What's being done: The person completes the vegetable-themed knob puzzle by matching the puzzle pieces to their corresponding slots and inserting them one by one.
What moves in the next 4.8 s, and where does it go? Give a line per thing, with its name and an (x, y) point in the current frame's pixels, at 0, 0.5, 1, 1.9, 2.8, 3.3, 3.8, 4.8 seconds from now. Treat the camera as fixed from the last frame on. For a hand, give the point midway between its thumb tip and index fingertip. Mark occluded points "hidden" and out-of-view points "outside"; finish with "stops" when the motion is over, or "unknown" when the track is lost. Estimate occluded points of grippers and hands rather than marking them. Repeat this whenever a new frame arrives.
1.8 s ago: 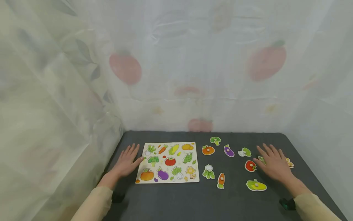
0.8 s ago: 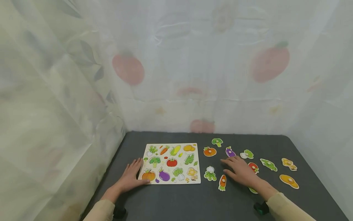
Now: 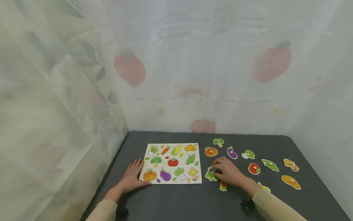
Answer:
white radish puzzle piece with green leaves: (211, 174) (211, 174) (211, 173) (213, 169) (213, 170) (213, 170) (210, 163) (175, 151)
right hand: (209, 174) (208, 174) (209, 172) (211, 171) (210, 171) (210, 172) (207, 164) (171, 151)

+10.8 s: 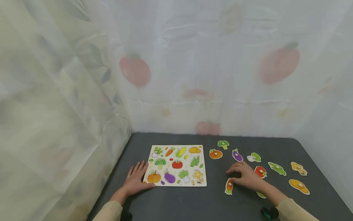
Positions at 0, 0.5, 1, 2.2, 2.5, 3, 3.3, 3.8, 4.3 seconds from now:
orange carrot puzzle piece: (229, 186) (229, 186) (229, 186) (228, 176) (229, 171) (230, 173) stops
right hand: (225, 178) (225, 185) (226, 186) (227, 178) (229, 174) (228, 177) stops

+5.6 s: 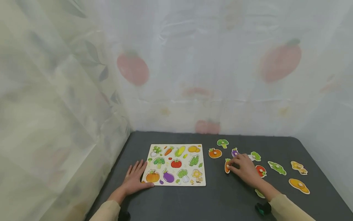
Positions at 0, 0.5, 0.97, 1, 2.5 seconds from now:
orange carrot puzzle piece: (228, 166) (204, 153) (187, 150) (186, 150) (168, 151)
right hand: (224, 169) (200, 156) (182, 151) (182, 151) (164, 152)

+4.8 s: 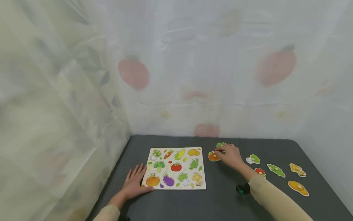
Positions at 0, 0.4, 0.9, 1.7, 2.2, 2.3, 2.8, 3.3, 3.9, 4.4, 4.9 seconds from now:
yellow and green corn puzzle piece: hidden (264, 195) (264, 195) (264, 195) (265, 195) (265, 195) (260, 192) (245, 187) stops
right hand: (211, 153) (227, 165) (246, 177) (264, 198) (264, 199) (264, 199) (259, 195) (243, 189) stops

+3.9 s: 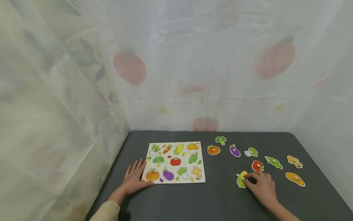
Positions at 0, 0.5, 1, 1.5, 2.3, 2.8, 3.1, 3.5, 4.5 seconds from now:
yellow and green corn puzzle piece: (242, 179) (242, 179) (242, 179) (228, 164) (197, 147) (187, 150) (181, 149) (179, 149) (178, 149)
right hand: (241, 181) (240, 181) (240, 181) (225, 165) (194, 147) (183, 150) (179, 150) (176, 149) (175, 150)

